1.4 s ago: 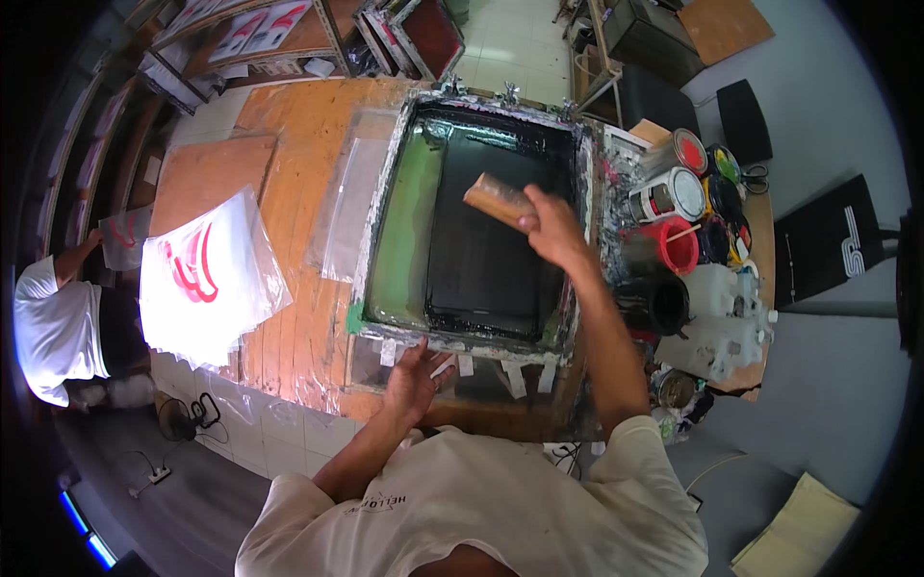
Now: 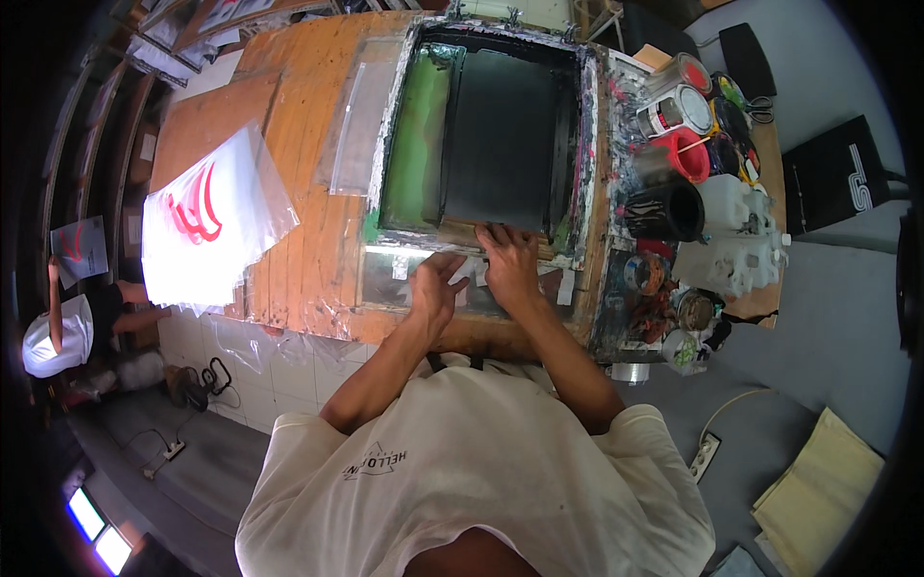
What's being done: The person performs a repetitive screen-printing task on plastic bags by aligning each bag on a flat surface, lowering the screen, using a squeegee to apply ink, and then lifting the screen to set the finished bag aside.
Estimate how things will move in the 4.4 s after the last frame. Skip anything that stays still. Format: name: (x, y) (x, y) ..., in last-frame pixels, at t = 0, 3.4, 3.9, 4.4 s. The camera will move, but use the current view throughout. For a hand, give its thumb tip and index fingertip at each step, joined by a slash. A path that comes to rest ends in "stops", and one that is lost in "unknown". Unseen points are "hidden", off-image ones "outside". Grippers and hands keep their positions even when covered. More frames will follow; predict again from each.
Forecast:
plastic bag with red logo: (217, 216) (445, 133) stops
left hand: (440, 254)/(451, 249) (502, 178)/(497, 135) (487, 209)/(471, 166) (493, 204)/(478, 162)

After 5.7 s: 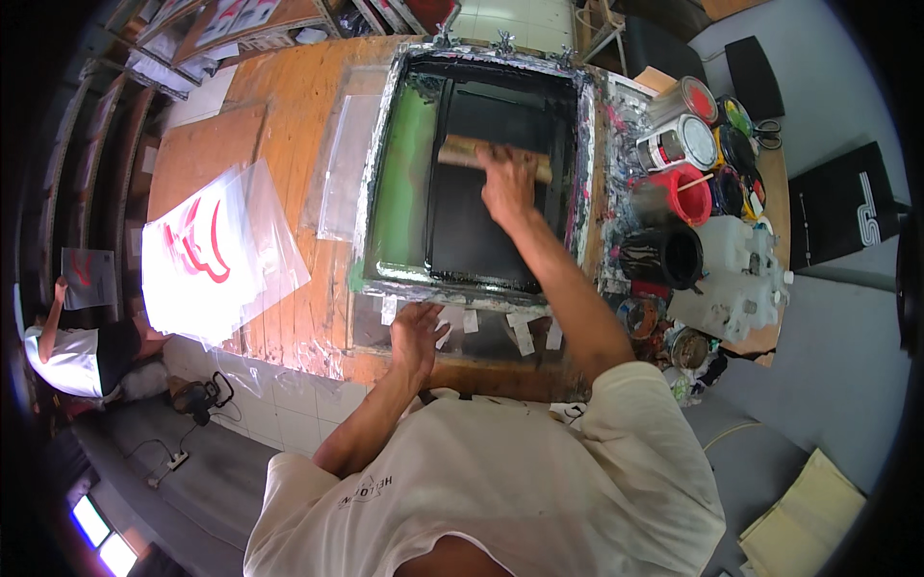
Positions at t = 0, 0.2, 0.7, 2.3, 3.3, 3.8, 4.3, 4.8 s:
wooden squeegee: (497, 159) (503, 102) (486, 278) hidden hidden hidden (497, 190) (507, 115)
screen-printing frame: (476, 180) (475, 175) (463, 179) (527, 8) hidden hidden (470, 175) (475, 175)
plastic bag with red logo: (221, 252) (221, 252) (221, 252) (308, 253) (437, 172) (436, 172) (345, 165) (345, 165)
left hand: (418, 307)/(421, 305) (418, 310)/(418, 306) (411, 300)/(415, 292) (384, 285)/(368, 261) (478, 242)/(463, 203) (478, 247)/(468, 208) (409, 299)/(427, 297) (420, 304)/(431, 305)
right hand: (495, 178)/(482, 149) (503, 117)/(490, 95) (490, 297)/(479, 264) outside unknown

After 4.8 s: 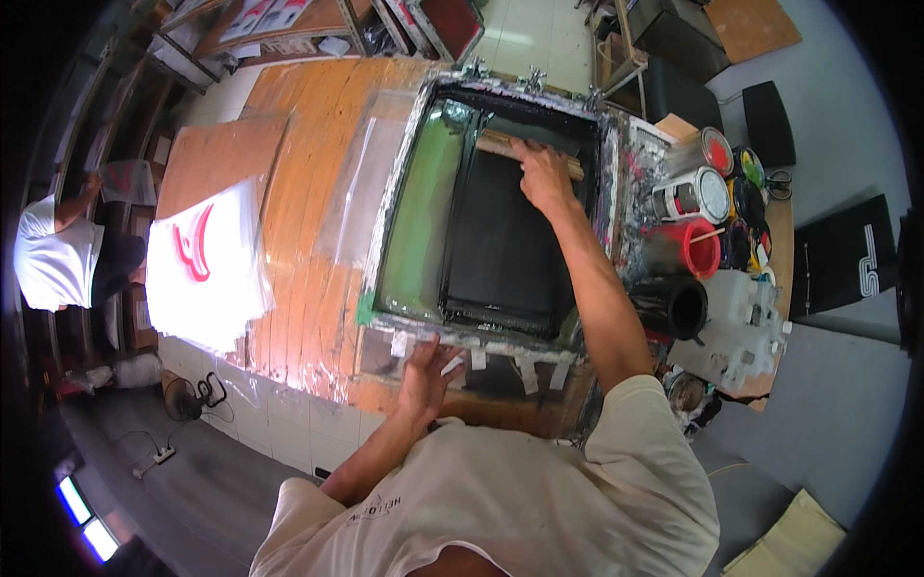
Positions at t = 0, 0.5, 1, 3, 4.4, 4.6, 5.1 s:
wooden squeegee: (530, 154) (494, 323) (503, 257) hidden hidden hidden hidden
screen-printing frame: (494, 213) (490, 220) (496, 213) (676, 88) hidden hidden hidden
plastic bag with red logo: (206, 264) (206, 264) (206, 264) (206, 267) (459, 204) stops
left hand: (431, 338)/(441, 339) (440, 332)/(449, 324) (435, 336)/(446, 333) (223, 221)/(208, 226) (515, 262)/(506, 219) (489, 281)/(480, 241) (489, 286)/(479, 244)
right hand: (532, 170)/(517, 141) (503, 342)/(486, 314) (502, 277)/(491, 245) (625, 3)/(646, 13) unknown

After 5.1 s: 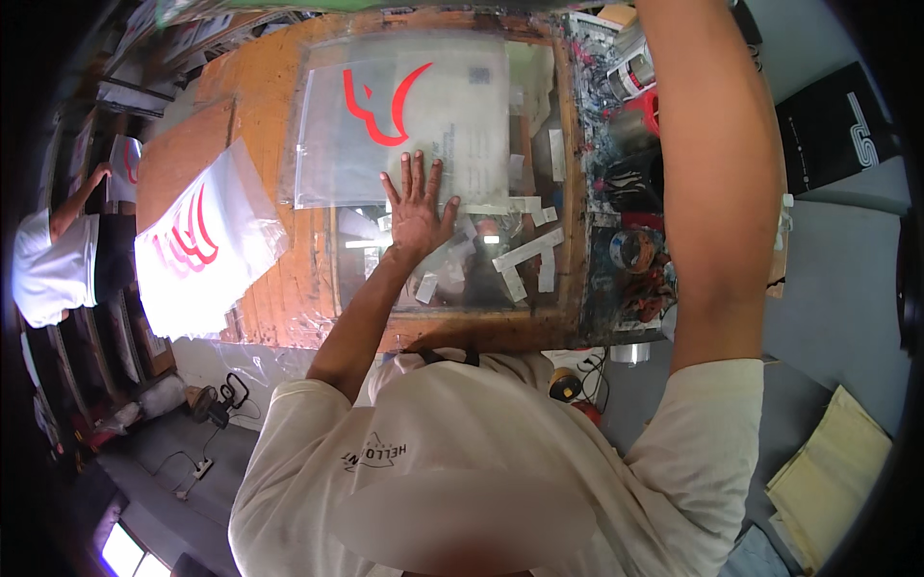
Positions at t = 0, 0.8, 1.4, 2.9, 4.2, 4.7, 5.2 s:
wooden squeegee: hidden (461, 230) (464, 65) hidden hidden hidden hidden
screen-printing frame: hidden (439, 127) (443, 127) outside outside hidden hidden
plastic bag with red logo: (404, 127) (315, 137) (315, 137) (389, 119) (172, 145) (172, 145) hidden
plastic bag with red logo: (208, 241) (208, 241) (208, 241) (208, 241) (390, 137) (405, 132) (404, 130)
left hand: (453, 197)/(434, 157) (397, 247)/(408, 244) (401, 264)/(405, 261) (297, 148)/(293, 156) (455, 165)/(438, 124) (455, 196)/(435, 160) (454, 199)/(439, 162)
right hand: outside (478, 241)/(452, 213) (466, 81)/(450, 61) outside outside unknown

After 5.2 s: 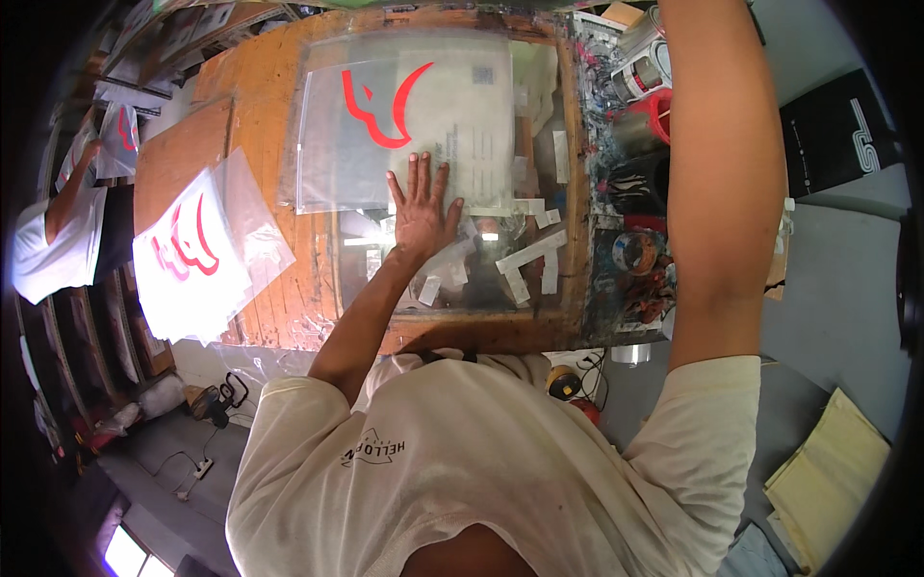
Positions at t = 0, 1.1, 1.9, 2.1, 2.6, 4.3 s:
wooden squeegee: hidden (455, 87) (465, 231) (468, 235) (464, 107) hidden
screen-printing frame: hidden (437, 126) (439, 133) (443, 133) (449, 124) outside
plastic bag with red logo: (406, 130) (317, 140) (317, 140) (317, 140) (317, 140) (329, 141)
left hand: (457, 201)/(442, 163) (397, 254)/(411, 251) (411, 255)/(421, 251) (407, 252)/(420, 248) (407, 261)/(419, 260) (244, 165)/(238, 171)

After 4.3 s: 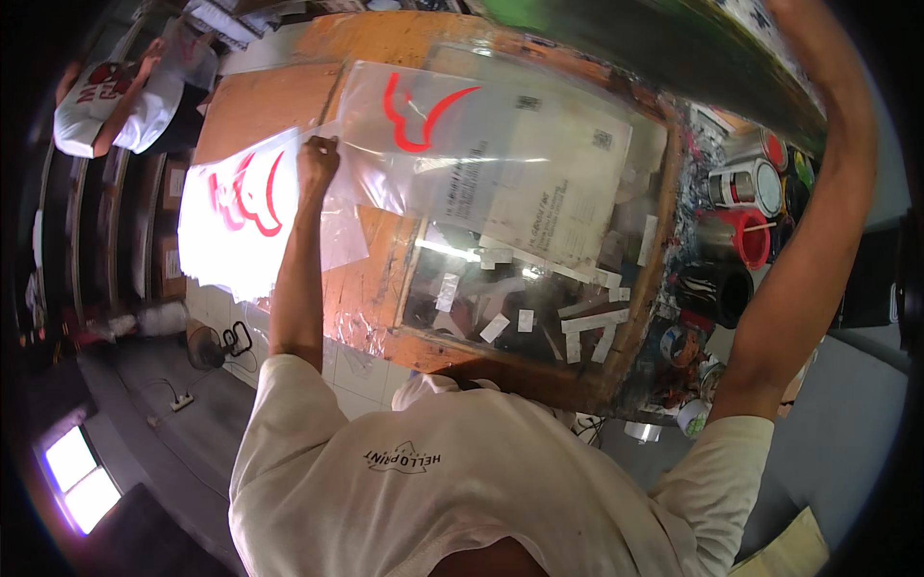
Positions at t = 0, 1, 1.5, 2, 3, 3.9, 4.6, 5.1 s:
wooden squeegee: hidden hidden hidden hidden (548, 283) (595, 130) (664, 91) hidden
screen-printing frame: (679, 50) (724, 123) hidden hidden (550, 177) (551, 176) (639, 144) (679, 48)
plastic bag with red logo: (433, 147) (307, 79) (307, 79) (307, 79) hidden hidden hidden hidden
plastic bag with red logo: (267, 213) (427, 176) (512, 166) (510, 163) (424, 142) (424, 142) (424, 142) (498, 163)
right hand: outside outside/(734, 22) unknown

